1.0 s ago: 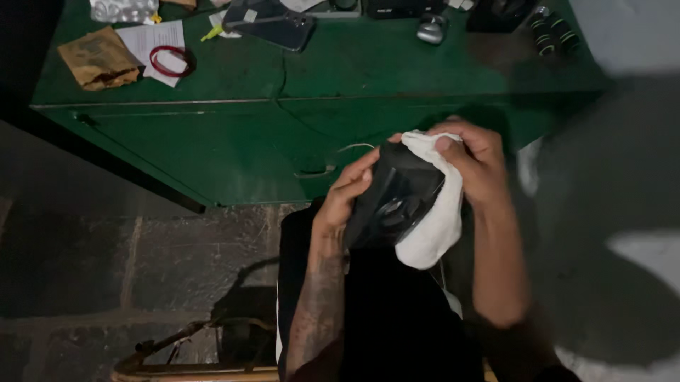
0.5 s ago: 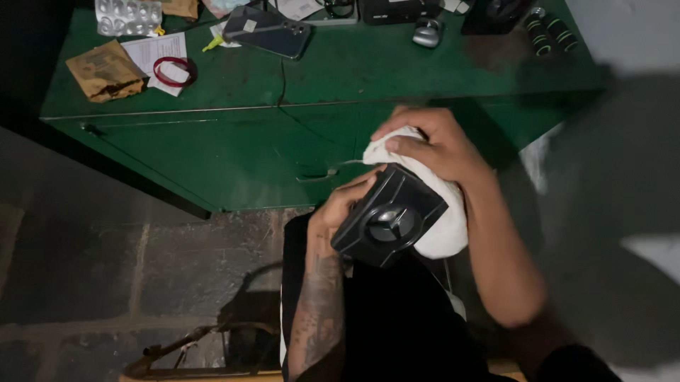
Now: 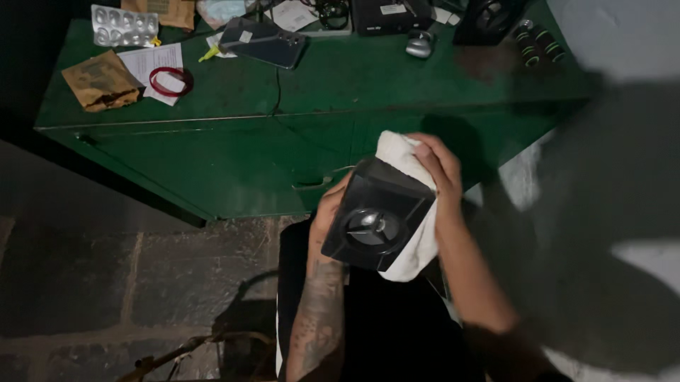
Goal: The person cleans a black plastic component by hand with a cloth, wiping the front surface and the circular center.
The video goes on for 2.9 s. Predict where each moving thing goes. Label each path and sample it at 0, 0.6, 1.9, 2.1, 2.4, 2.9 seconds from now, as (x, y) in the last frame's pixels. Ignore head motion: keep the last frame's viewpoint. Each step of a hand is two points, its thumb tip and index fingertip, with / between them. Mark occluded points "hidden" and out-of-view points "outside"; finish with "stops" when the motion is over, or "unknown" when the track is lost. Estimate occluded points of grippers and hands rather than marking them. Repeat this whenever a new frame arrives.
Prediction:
black plastic speaker: (378, 215) (390, 186) (364, 177) (341, 161) (353, 169) (345, 165)
white cloth: (425, 218) (414, 245) (399, 170) (380, 199) (381, 193) (387, 188)
left hand: (356, 185)/(373, 165) (342, 158)/(357, 174) (340, 157)/(360, 158) (319, 152)/(343, 146) (332, 154)/(359, 155) (319, 159)/(342, 151)
right hand: (422, 144)/(407, 137) (468, 172)/(438, 131) (429, 193)/(401, 111) (410, 259)/(385, 168) (415, 226)/(388, 145) (417, 195)/(392, 124)

